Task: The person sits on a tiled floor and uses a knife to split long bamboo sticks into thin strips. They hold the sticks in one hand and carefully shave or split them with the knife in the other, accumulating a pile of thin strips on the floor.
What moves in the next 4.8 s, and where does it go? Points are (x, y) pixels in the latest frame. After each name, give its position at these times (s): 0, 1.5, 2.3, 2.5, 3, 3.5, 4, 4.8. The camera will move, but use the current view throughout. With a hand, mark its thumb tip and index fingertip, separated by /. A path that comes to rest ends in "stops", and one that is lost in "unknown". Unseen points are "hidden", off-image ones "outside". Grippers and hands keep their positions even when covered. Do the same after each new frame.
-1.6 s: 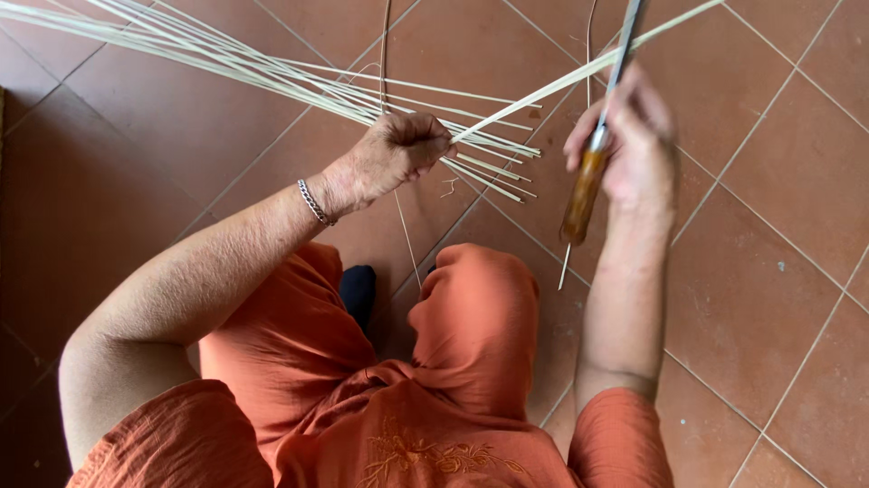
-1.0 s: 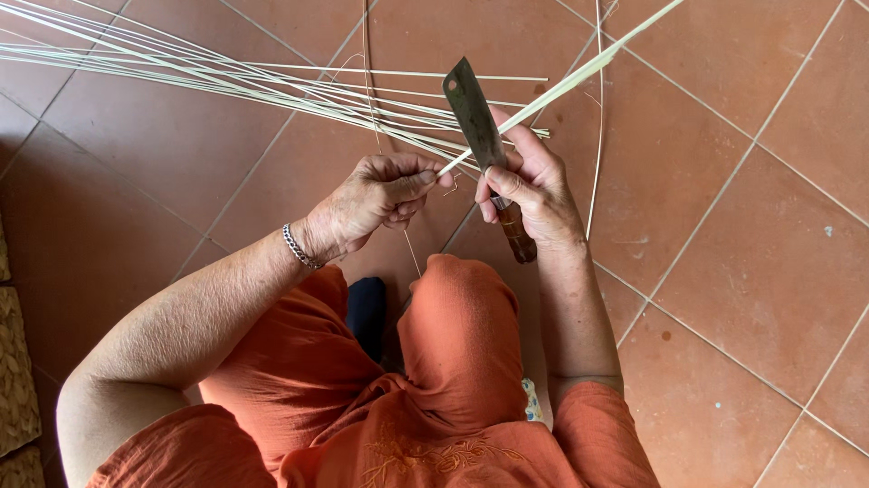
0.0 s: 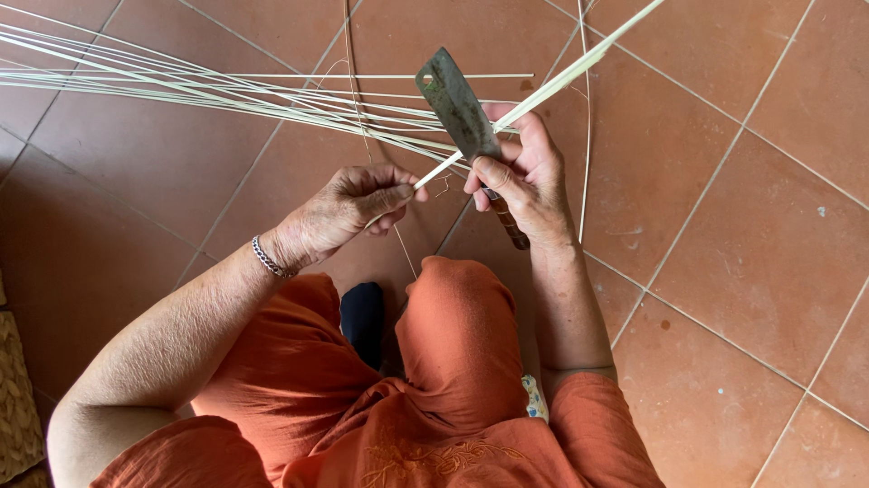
cleaver knife with wooden handle: (475, 146) (438, 194) (475, 160) (493, 161) (561, 159) (535, 186) (540, 197) (596, 207)
long bamboo strip: (536, 98) (546, 136) (550, 134) (560, 147) (556, 109) (473, 95) (306, 117) (387, 58)
short bamboo offcut: hidden hidden hidden hidden (603, 199) (574, 194) (571, 190) (646, 242)
left hand: (406, 187)/(423, 197) (407, 211)/(416, 227) (393, 217)/(400, 235) (384, 221)/(389, 240) (333, 199)/(338, 213) (317, 177)/(321, 179) (290, 52)/(292, 48) (400, 47)/(412, 65)
right hand: (477, 157)/(488, 113) (453, 210)/(478, 140) (480, 183)/(509, 121) (496, 185)/(521, 128) (559, 164)/(572, 114) (543, 174)/(550, 145) (541, 174)/(545, 142) (611, 219)/(611, 116)

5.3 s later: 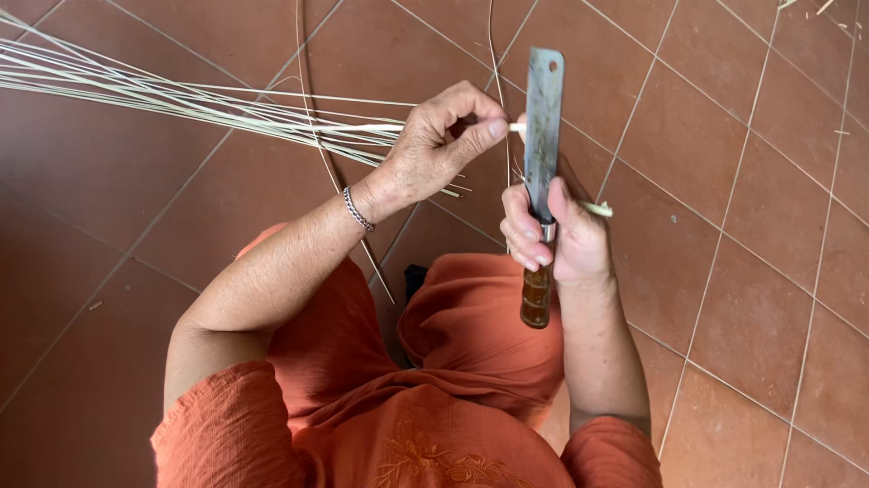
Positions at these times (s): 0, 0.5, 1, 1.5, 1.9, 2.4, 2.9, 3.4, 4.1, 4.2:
cleaver knife with wooden handle: (540, 187) (548, 217) (544, 224) (542, 226) (541, 230) (538, 232) (539, 226) (543, 230) (540, 222) (539, 221)
long bamboo strip: (373, 129) (324, 119) (330, 122) (328, 126) (331, 133) (330, 128) (322, 145) (327, 129) (322, 151) (322, 151)
short bamboo offcut: (595, 209) (598, 245) (591, 254) (586, 254) (585, 254) (583, 250) stops
left hand: (506, 130)/(506, 129) (513, 165)/(513, 165) (514, 178)/(514, 175) (515, 180)/(512, 179) (514, 188)/(509, 188) (515, 194)/(505, 191) (506, 186)/(501, 186) (507, 188)/(492, 187) (509, 186)/(498, 193) (510, 187)/(500, 193)
right hand: (571, 183)/(522, 132) (583, 204)/(533, 158) (578, 216)/(524, 174) (572, 221)/(525, 177) (573, 224)/(522, 184) (572, 222)/(519, 189) (572, 215)/(520, 181) (579, 211)/(518, 179) (573, 209)/(516, 183) (573, 209)/(516, 182)

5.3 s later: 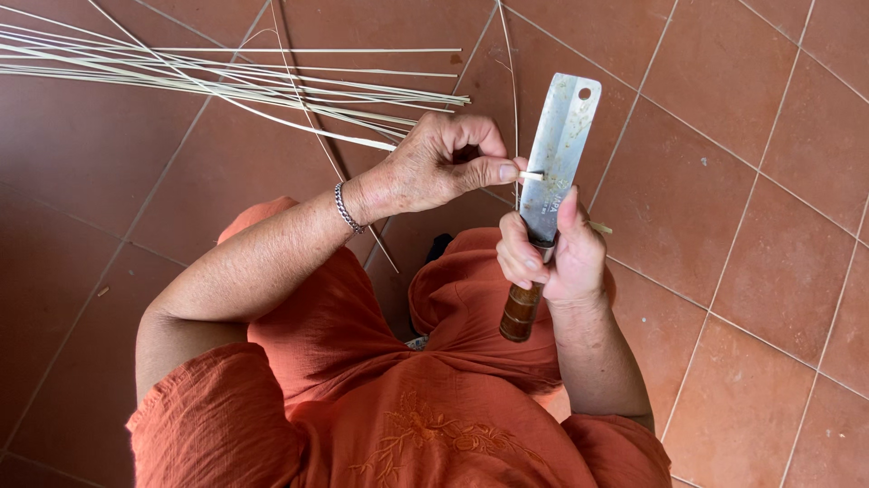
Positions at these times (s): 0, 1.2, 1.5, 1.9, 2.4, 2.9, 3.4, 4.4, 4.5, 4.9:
cleaver knife with wooden handle: (546, 207) (519, 197) (526, 192) (528, 193) (588, 183) (549, 209) (593, 392) (711, 302) (705, 344) (615, 321)
long bamboo strip: (299, 127) (304, 118) (306, 128) (312, 144) (315, 152) (356, 119) (415, 203) (346, 204) (353, 204) (344, 218)
short bamboo offcut: (600, 228) (581, 221) (588, 230) (592, 232) (636, 235) (608, 242) (658, 343) (725, 343) (631, 330) (636, 315)
left hand: (511, 175)/(496, 176) (517, 176)/(459, 178) (512, 169)/(476, 182) (491, 172)/(488, 172) (482, 148)/(482, 166) (491, 187)/(487, 186) (505, 353)/(521, 332) (493, 284)/(450, 272) (493, 284)/(447, 273) (484, 291)/(435, 277)
right hand: (582, 193)/(515, 166) (558, 182)/(503, 183) (560, 182)/(519, 198) (569, 180)/(521, 177) (631, 179)/(571, 147) (589, 210)/(522, 184) (624, 375)/(537, 371) (694, 316)/(614, 268) (678, 334)/(588, 285) (634, 349)/(533, 307)

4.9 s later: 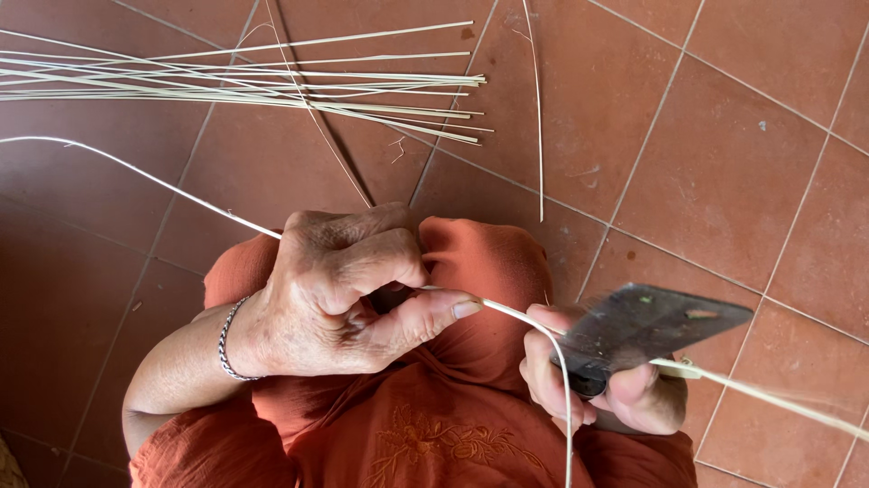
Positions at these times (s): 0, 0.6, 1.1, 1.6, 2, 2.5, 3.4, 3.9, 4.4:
cleaver knife with wooden handle: (631, 336) (619, 336) (634, 191) (626, 107) (632, 68) (680, 71) (506, 83) (543, 57) (546, 35)
long bamboo strip: (285, 239) (289, 242) (481, 224) (463, 154) (439, 98) (435, 34) (488, 62) (450, 32) (425, 16)
short bamboo offcut: (664, 321) (678, 292) (689, 269) (688, 164) (686, 107) (646, 104) (566, 97) (605, 71) (601, 37)
left hand: (462, 309)/(402, 297) (469, 317)/(401, 302) (467, 227)/(399, 240) (451, 162)/(385, 171) (427, 109)/(359, 111) (429, 42)/(387, 56) (479, 62)/(435, 73) (419, 40)/(403, 42) (414, 20)/(382, 18)
right hand: (653, 374)/(532, 312) (638, 370)/(545, 307) (670, 222)/(594, 186) (671, 95)/(610, 88) (674, 36)/(626, 29) (719, 65)/(642, 11) (538, 53)/(486, 83) (576, 23)/(517, 20) outside

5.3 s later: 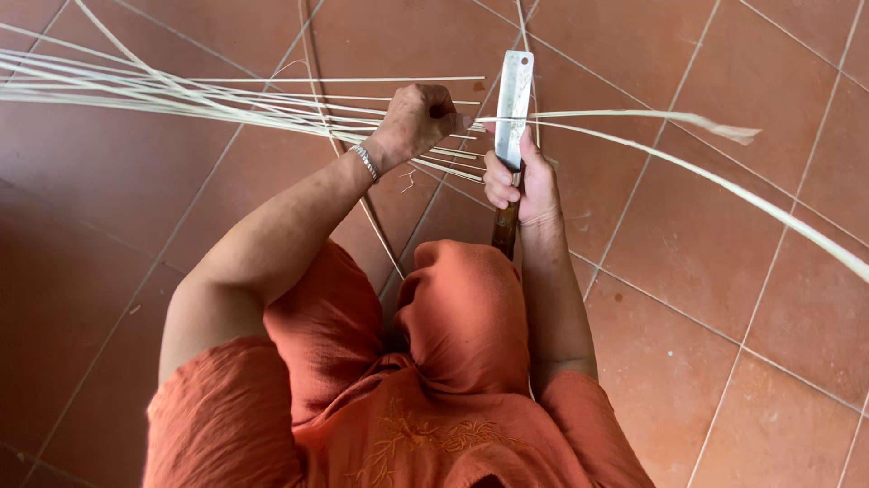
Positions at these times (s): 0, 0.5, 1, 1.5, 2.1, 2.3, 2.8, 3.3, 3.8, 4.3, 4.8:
cleaver knife with wooden handle: (509, 152) (508, 233) (470, 297) (624, 221) (611, 187) (598, 184) (622, 180) (514, 170) (535, 161) (534, 157) (540, 167)
long bamboo strip: (489, 121) (507, 245) (475, 293) (505, 214) (490, 181) (486, 181) (485, 156) (505, 161) (488, 148) (455, 138) (441, 138)
short bamboo offcut: (587, 216) (604, 280) (617, 328) (666, 267) hidden hidden hidden (567, 203) (581, 180) (573, 167) (575, 172)
left hand: (465, 124)/(446, 125) (482, 229)/(457, 216) (443, 258)/(425, 236) (475, 197)/(449, 194) (456, 167)/(446, 168) (451, 163)/(447, 160) (452, 151)/(451, 151) (470, 156)/(461, 153) (454, 146)/(453, 145) (439, 139)/(435, 135) (416, 136)/(411, 134)
right hand: (535, 132)/(488, 129) (558, 261)/(490, 244) (547, 314)/(504, 282) (655, 246)/(594, 213) (647, 182)/(602, 163) (634, 170)/(594, 156) (658, 169)/(615, 135) (539, 162)/(491, 146) (564, 139)/(516, 131) (558, 130)/(522, 128) (560, 138)/(531, 138)

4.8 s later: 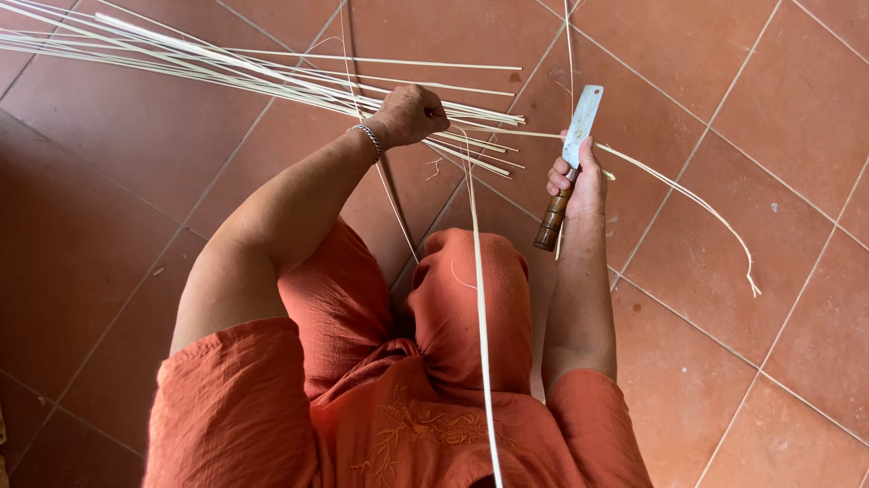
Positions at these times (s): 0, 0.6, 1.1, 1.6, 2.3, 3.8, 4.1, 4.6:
cleaver knife with wooden handle: (570, 165) (530, 160) (522, 225) (505, 318) (627, 192) (523, 171) (542, 169) (535, 160)
long bamboo strip: (468, 129) (614, 130) (620, 254) (654, 376) (541, 198) (590, 155) (600, 153) (592, 153)
short bamboo offcut: (607, 174) (575, 173) (615, 272) (659, 343) (674, 237) (572, 195) (589, 193) (576, 178)
left hand: (444, 126)/(439, 123) (483, 133)/(484, 132) (494, 220)/(489, 219) (489, 267)/(478, 252) (489, 186)/(473, 189) (496, 151)/(465, 143) (472, 140)/(451, 134) (462, 134)/(459, 131)
right hand: (594, 137)/(563, 134) (557, 140)/(510, 132) (565, 256)/(510, 255) (573, 333)/(520, 291) (669, 191)/(612, 173) (547, 155)/(505, 162) (566, 153)/(523, 143) (558, 137)/(523, 131)

